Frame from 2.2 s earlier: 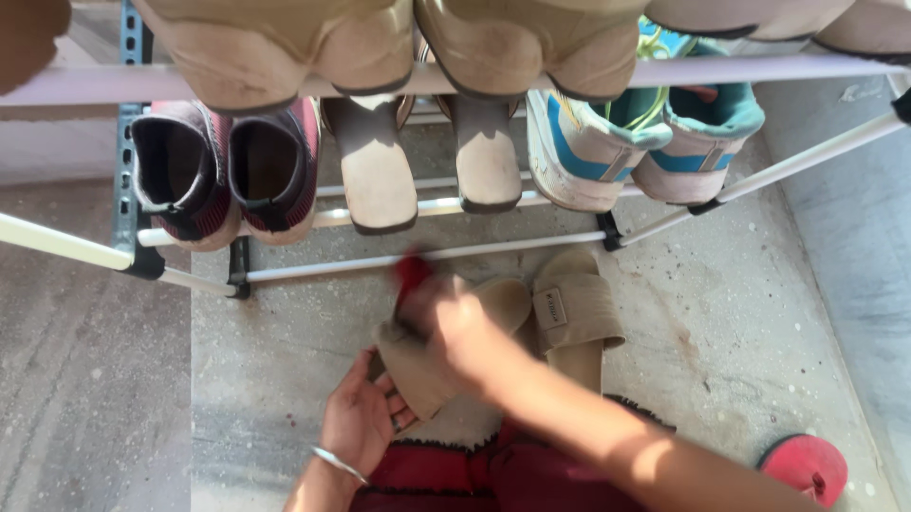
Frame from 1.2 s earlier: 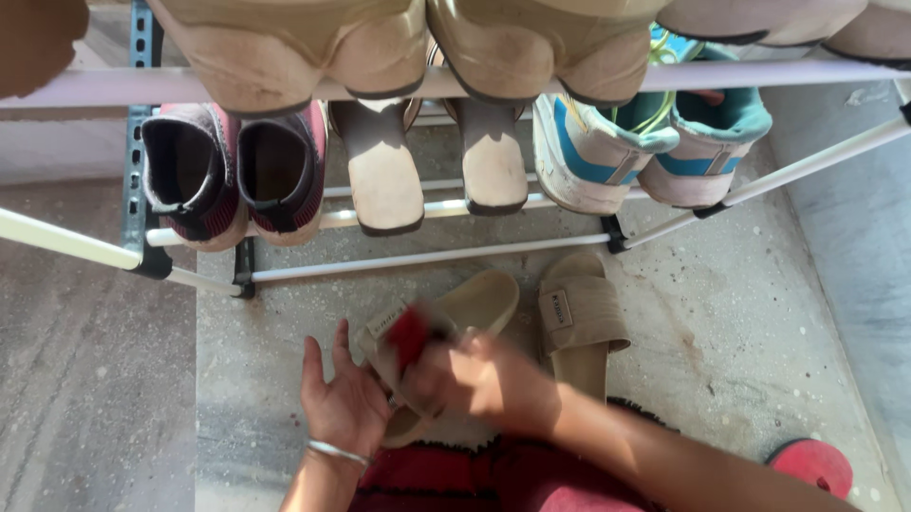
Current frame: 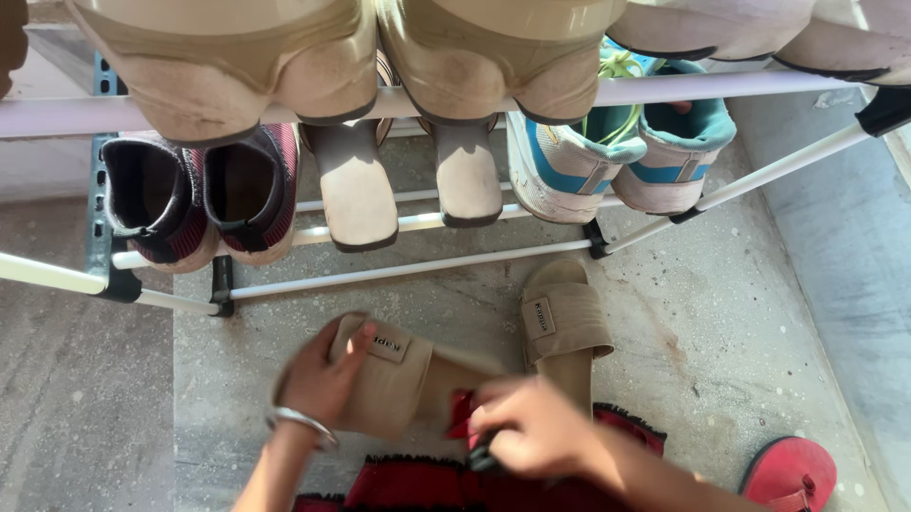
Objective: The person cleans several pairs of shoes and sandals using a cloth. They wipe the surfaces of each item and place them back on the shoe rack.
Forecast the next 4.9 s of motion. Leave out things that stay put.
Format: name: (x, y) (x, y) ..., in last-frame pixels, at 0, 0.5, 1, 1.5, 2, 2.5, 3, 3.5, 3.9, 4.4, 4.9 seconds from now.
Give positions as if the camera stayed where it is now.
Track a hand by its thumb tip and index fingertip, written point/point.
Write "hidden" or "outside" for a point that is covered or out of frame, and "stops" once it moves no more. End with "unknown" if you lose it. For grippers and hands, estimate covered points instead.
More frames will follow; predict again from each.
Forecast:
dark red and teal cloth: (471, 427) (639, 394) (622, 366) (427, 426) (478, 403) (457, 365) (414, 352) (395, 342) (399, 323) (375, 326) (423, 318)
beige slide sandal: (399, 381) (366, 381) (419, 358) (398, 365) (410, 355) (399, 326) (366, 266) (355, 262) (352, 265) (336, 264) (352, 256)
beige slide sandal: (564, 336) (562, 338) (554, 348) (294, 395) (308, 380) (301, 351) (272, 285) (286, 284) (269, 278) (271, 275) (273, 270)
left hand: (372, 329)/(363, 317) (351, 401)/(326, 312) (406, 370)/(389, 290) (274, 413)/(214, 351) (280, 404)/(256, 387) (266, 358)/(242, 347) (306, 334)/(233, 303) (290, 321)/(279, 308) (265, 297)/(243, 279) (268, 296)/(240, 272) (327, 310)/(317, 292)
right hand: (508, 442)/(483, 441) (592, 358)/(598, 296) (602, 316)/(571, 290) (359, 379)/(361, 333) (434, 362)/(465, 293) (438, 311)/(450, 247) (382, 298)/(396, 285) (379, 283)/(369, 284) (373, 272)/(375, 272) (352, 275)/(361, 274) (385, 267)/(404, 275)

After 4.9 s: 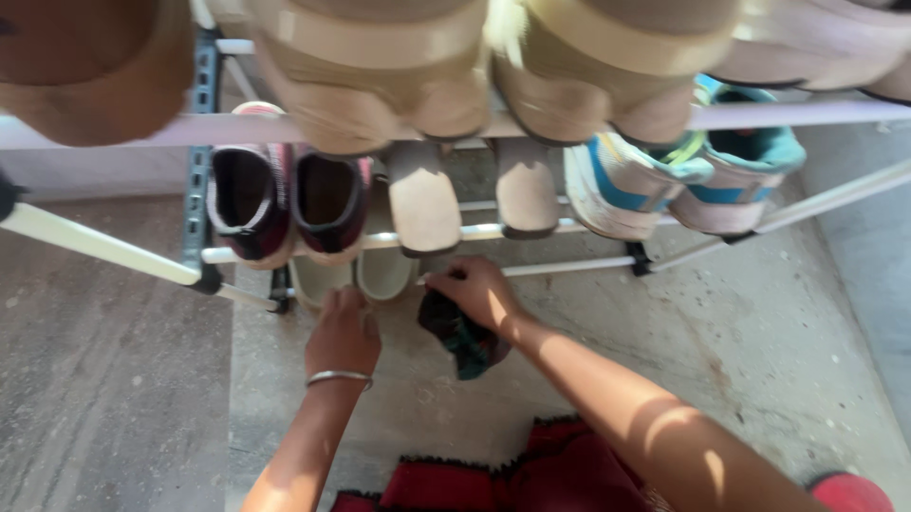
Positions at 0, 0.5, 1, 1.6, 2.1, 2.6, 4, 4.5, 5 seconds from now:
dark red and teal cloth: (461, 331) (910, 484) outside outside outside (608, 332) (358, 430) (405, 382) (400, 388)
red flip-flop: (851, 495) (851, 495) outside outside (854, 400) (395, 436) (402, 389) (395, 398) (397, 403)
red flip-flop: hidden outside outside outside (876, 449) (533, 375) (559, 392) stops
left hand: (371, 318)/(362, 301) (718, 360)/(727, 346) outside outside (656, 398)/(654, 380) (349, 416)/(346, 383) (367, 485)/(331, 431) (376, 483)/(334, 432) (371, 486)/(341, 420)
right hand: (427, 280)/(444, 288) (847, 407)/(842, 419) outside outside (871, 442)/(861, 419) (528, 343)/(525, 333) (368, 479)/(339, 462) (401, 422)/(377, 398) (412, 421)/(398, 413)

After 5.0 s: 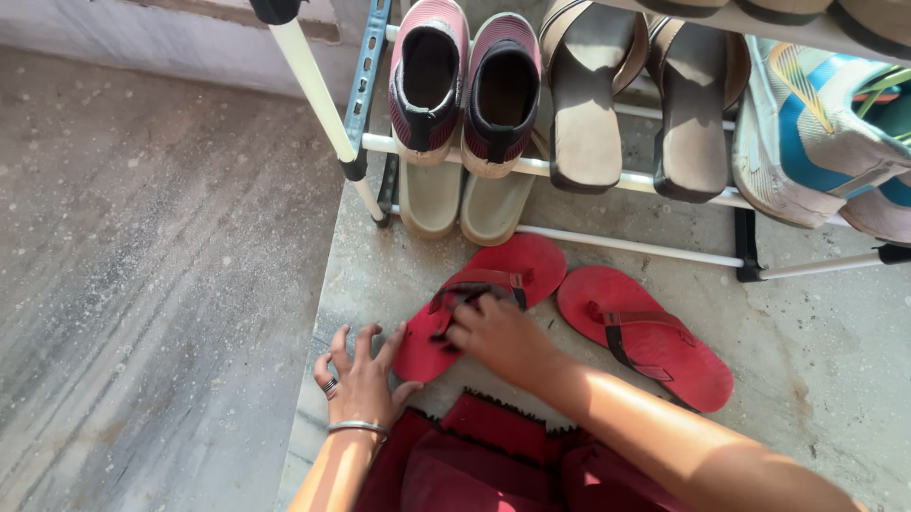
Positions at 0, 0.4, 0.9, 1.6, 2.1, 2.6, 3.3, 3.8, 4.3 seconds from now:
dark red and teal cloth: (467, 306) (448, 328) (526, 264) (492, 269) (554, 217) (539, 253) (498, 332) (549, 271) (562, 239)
red flip-flop: (478, 304) (480, 304) (465, 311) (458, 310) (470, 311) stops
left hand: (416, 389)/(403, 323) (411, 388)/(401, 325) (423, 393)/(402, 317) (448, 351)/(458, 311) (452, 340)/(462, 319) (459, 364)/(455, 316) (455, 335)/(457, 309) (452, 338)/(455, 311) (472, 341)/(459, 307)
right hand: (471, 339)/(459, 328) (451, 366)/(440, 341) (553, 295)/(533, 273) (502, 293)/(485, 273) (552, 256)/(543, 255) (562, 281)/(528, 257) (511, 376)/(483, 360) (563, 293)/(536, 274) (587, 268)/(566, 227)

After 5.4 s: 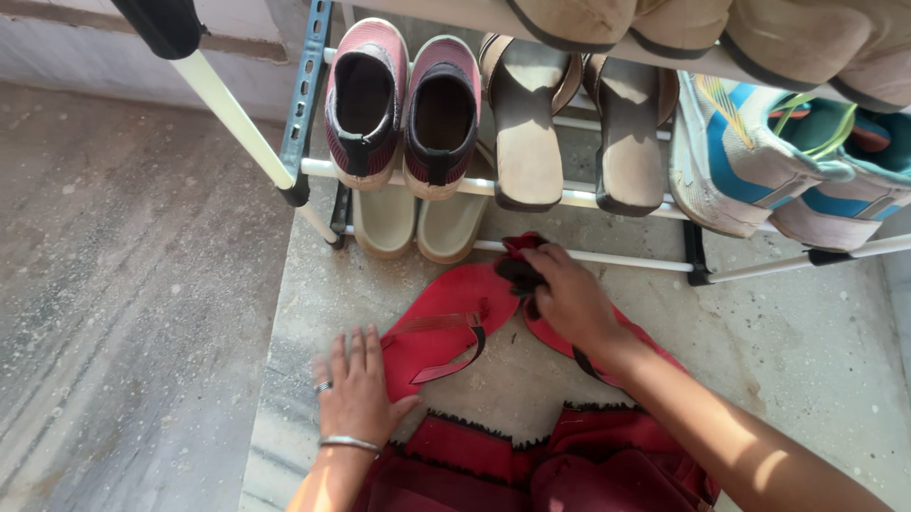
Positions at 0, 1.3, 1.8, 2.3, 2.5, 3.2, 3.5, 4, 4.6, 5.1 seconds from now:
dark red and teal cloth: (521, 267) (419, 388) (471, 299) (439, 319) (425, 322) (392, 382) (432, 348) (392, 367) (427, 339) (423, 370)
left hand: (417, 401)/(369, 322) (412, 426)/(377, 344) (427, 418)/(384, 345) (396, 427)/(355, 360) (385, 433)/(351, 369) (368, 421)/(355, 369) (384, 430)/(357, 368) (380, 434)/(358, 373) (397, 425)/(359, 368) (391, 423)/(358, 367)
right hand: (548, 291)/(526, 255) (443, 440)/(412, 417) (499, 325)/(473, 298) (463, 349)/(445, 306) (446, 354)/(431, 312) (404, 434)/(365, 407) (438, 393)/(410, 362) (404, 398)/(376, 372) (461, 361)/(430, 336) (453, 408)/(419, 393)

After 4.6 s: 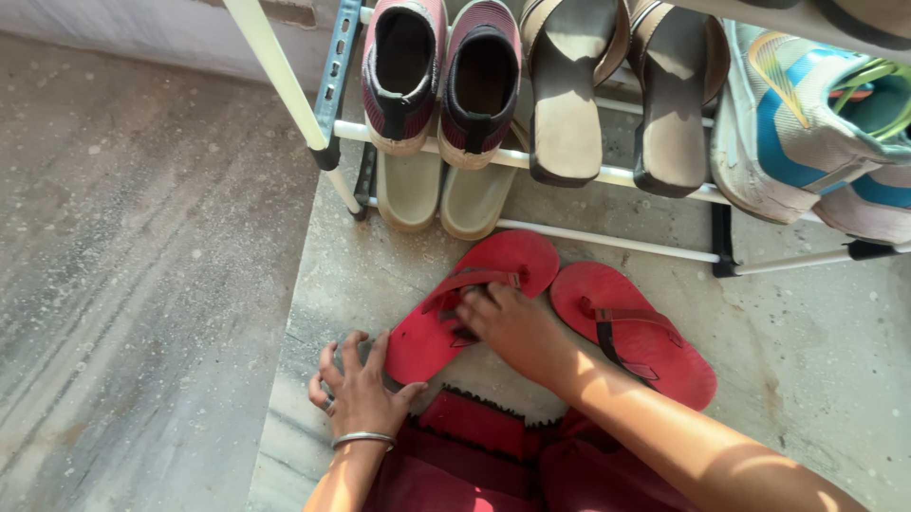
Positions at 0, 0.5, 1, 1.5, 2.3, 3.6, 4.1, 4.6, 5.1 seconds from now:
dark red and teal cloth: (458, 310) (452, 340) (516, 267) (578, 246) (525, 296) (492, 331) (552, 312) (558, 292) (549, 282)
red flip-flop: (470, 303) (472, 303) (467, 301) (486, 294) (490, 299) (486, 299) (488, 299) (481, 308) (480, 303)
left hand: (423, 392)/(389, 334) (417, 390)/(388, 333) (445, 372)/(414, 292) (446, 369)/(421, 291) (470, 381)/(442, 294) (442, 369)/(424, 285) (444, 368)/(425, 287) (433, 376)/(420, 293) (432, 367)/(427, 288)
right hand: (491, 334)/(461, 307) (480, 380)/(448, 362) (547, 264)/(529, 244) (601, 264)/(587, 241) (517, 314)/(514, 296) (516, 342)/(488, 314) (582, 333)/(532, 297) (581, 318)/(552, 289) (569, 306)/(531, 291)

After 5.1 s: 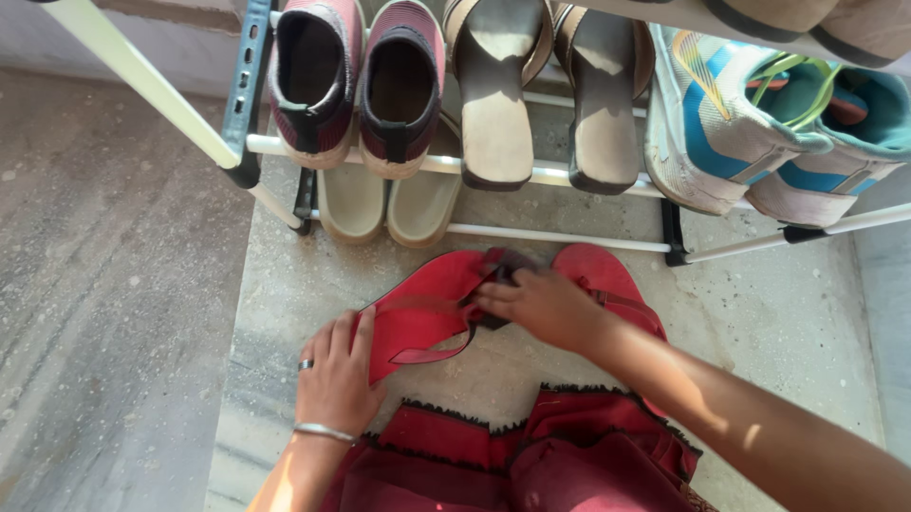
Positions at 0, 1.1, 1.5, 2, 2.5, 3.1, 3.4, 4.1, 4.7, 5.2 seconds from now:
dark red and teal cloth: (497, 284) (511, 249) (432, 301) (484, 264) (528, 238) (504, 269) (529, 273) (612, 268) (577, 274) (547, 269)
red flip-flop: (426, 313) (436, 313) (435, 297) (420, 290) (407, 281) (433, 272) (442, 285) (476, 290) (467, 297) (466, 329)
left hand: (380, 384)/(368, 302) (407, 375)/(401, 346) (410, 364)/(403, 331) (402, 329)/(396, 299) (490, 293)/(470, 283) (381, 298)/(384, 251) (370, 297)/(373, 276) (389, 334)/(387, 314) (386, 349)/(386, 324) (350, 355)/(357, 309)
right hand: (518, 308)/(479, 295) (530, 269)/(506, 235) (475, 331)/(427, 307) (515, 298)/(487, 234) (578, 272)/(534, 195) (530, 294)/(506, 254) (549, 292)/(535, 241) (630, 288)/(592, 249) (610, 308)/(570, 281) (575, 300)/(537, 268)

